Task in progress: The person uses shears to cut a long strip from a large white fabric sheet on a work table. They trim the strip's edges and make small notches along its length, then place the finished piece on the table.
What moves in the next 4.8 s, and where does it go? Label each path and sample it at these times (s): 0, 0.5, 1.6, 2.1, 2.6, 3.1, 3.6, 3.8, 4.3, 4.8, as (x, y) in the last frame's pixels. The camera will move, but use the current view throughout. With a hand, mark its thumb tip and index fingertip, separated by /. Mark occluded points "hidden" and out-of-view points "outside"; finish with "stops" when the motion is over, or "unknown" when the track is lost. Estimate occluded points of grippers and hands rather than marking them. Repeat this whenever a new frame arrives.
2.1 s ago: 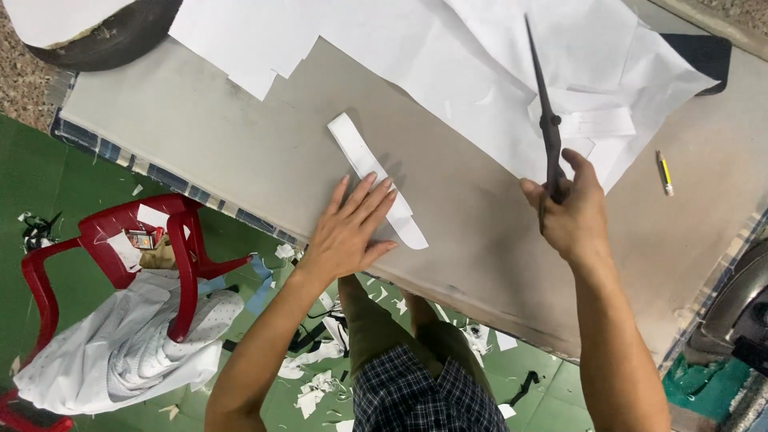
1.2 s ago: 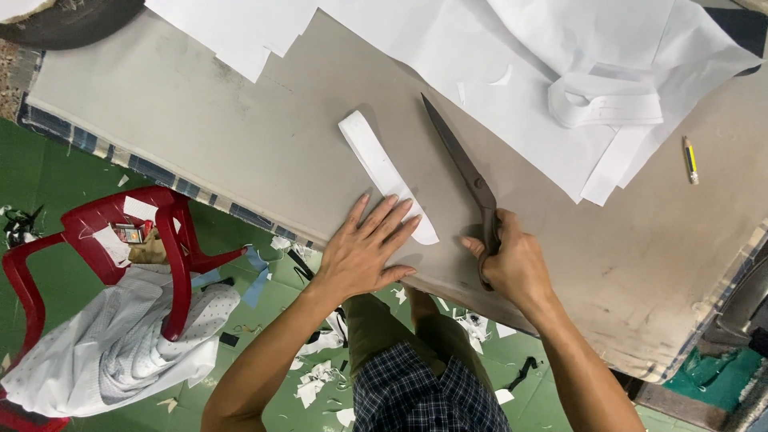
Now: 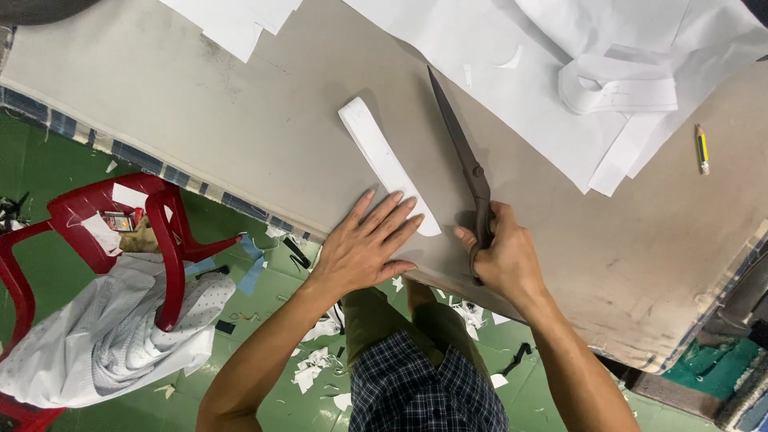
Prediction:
large dark metal shears: (475, 173) (476, 168) (465, 173) (466, 173) (466, 174) (481, 199) (497, 330) (492, 342) (470, 310) (468, 303)
left hand: (420, 264)/(425, 216) (424, 275)/(427, 217) (423, 271)/(427, 220) (413, 255)/(410, 196) (413, 259)/(411, 201) (421, 272)/(423, 219) stops
right hand: (452, 231)/(484, 214) (448, 223)/(483, 205) (431, 233)/(478, 212) (429, 232)/(479, 212) (429, 232)/(477, 213) (461, 268)/(471, 252) (501, 394)/(501, 361) (501, 402)/(494, 376) (476, 361)/(462, 352) (467, 357)/(463, 342)

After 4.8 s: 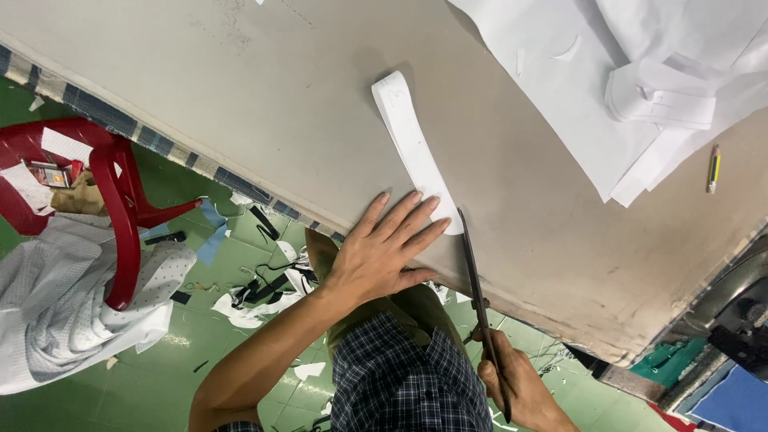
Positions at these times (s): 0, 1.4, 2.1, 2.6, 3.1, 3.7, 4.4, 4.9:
large dark metal shears: (479, 304) (485, 307) (482, 306) (484, 305) (485, 305) (487, 299) (489, 298) (493, 293)
right hand: (481, 361)/(468, 341) (491, 365)/(474, 351) (486, 362)/(479, 351) (487, 361)/(477, 350) (487, 361)/(481, 351) (495, 356)/(486, 343) (495, 356)/(488, 346) (504, 352)/(493, 337)

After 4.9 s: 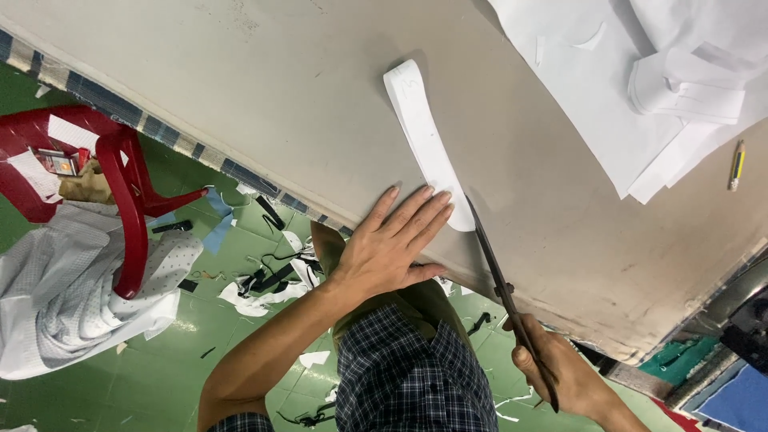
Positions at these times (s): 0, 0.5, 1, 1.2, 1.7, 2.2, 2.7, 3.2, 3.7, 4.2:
large dark metal shears: (503, 289) (501, 284) (503, 282) (503, 282) (499, 267) (491, 258) (491, 252) (483, 243) (565, 143) (559, 133)
left hand: (453, 272)/(452, 203) (454, 272)/(453, 202) (453, 272)/(452, 203) (453, 278)/(454, 203) (446, 257)/(441, 181) (444, 256)/(439, 181) (444, 254)/(436, 178) (445, 254)/(437, 179) (459, 269)/(475, 208) (454, 264)/(472, 209)
right hand: (513, 350)/(502, 334) (510, 343)/(502, 332) (510, 342)/(506, 327) (514, 342)/(507, 325) (515, 328)/(500, 314) (502, 319)/(494, 308) (504, 314)/(494, 302) (491, 307)/(485, 299) (544, 214)/(576, 179) (484, 243)/(487, 226)

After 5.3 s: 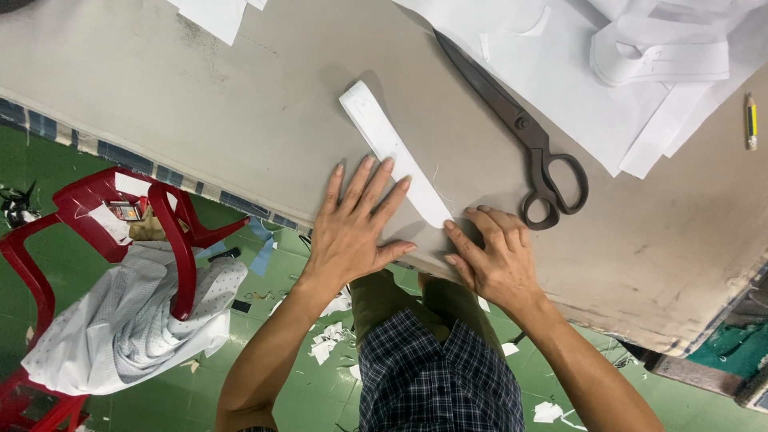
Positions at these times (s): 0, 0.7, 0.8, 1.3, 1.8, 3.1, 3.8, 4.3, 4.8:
large dark metal shears: (521, 124) (521, 124) (521, 124) (524, 139) (507, 320) (484, 304) (485, 304) stops
left hand: (421, 246)/(412, 179) (443, 280)/(442, 220) (443, 278)/(442, 219) (441, 273)/(440, 219) (440, 276)/(437, 219) stops
right hand: (447, 256)/(444, 225) (447, 256)/(444, 224) (448, 255)/(445, 226) (548, 228)/(553, 188) (511, 382)/(505, 350) (487, 361)/(484, 351) (491, 363)/(490, 352) (500, 362)/(490, 351) (497, 360)/(493, 348)

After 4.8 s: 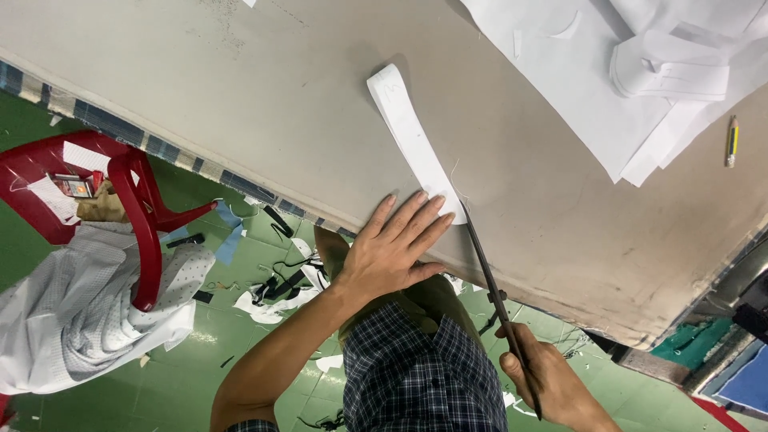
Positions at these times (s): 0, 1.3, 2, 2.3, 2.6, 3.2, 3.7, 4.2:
large dark metal shears: (496, 295) (549, 289) (520, 303) (501, 315) (503, 315) (495, 286) (480, 267) (483, 267)
folded white fabric strip: (415, 145) (403, 155) (392, 164) (390, 163) (390, 160) (391, 151) stops
left hand: (452, 269)/(453, 212) (424, 182)/(446, 191) (420, 230)/(440, 206) (435, 262)/(433, 204) (419, 265)/(433, 205) (419, 244)/(428, 183) stops
right hand: (502, 354)/(492, 342) (542, 348)/(521, 325) (521, 367)/(503, 342) (509, 373)/(498, 347) (514, 371)/(506, 350) (522, 343)/(496, 326) (496, 327)/(483, 310) (495, 325)/(490, 312)

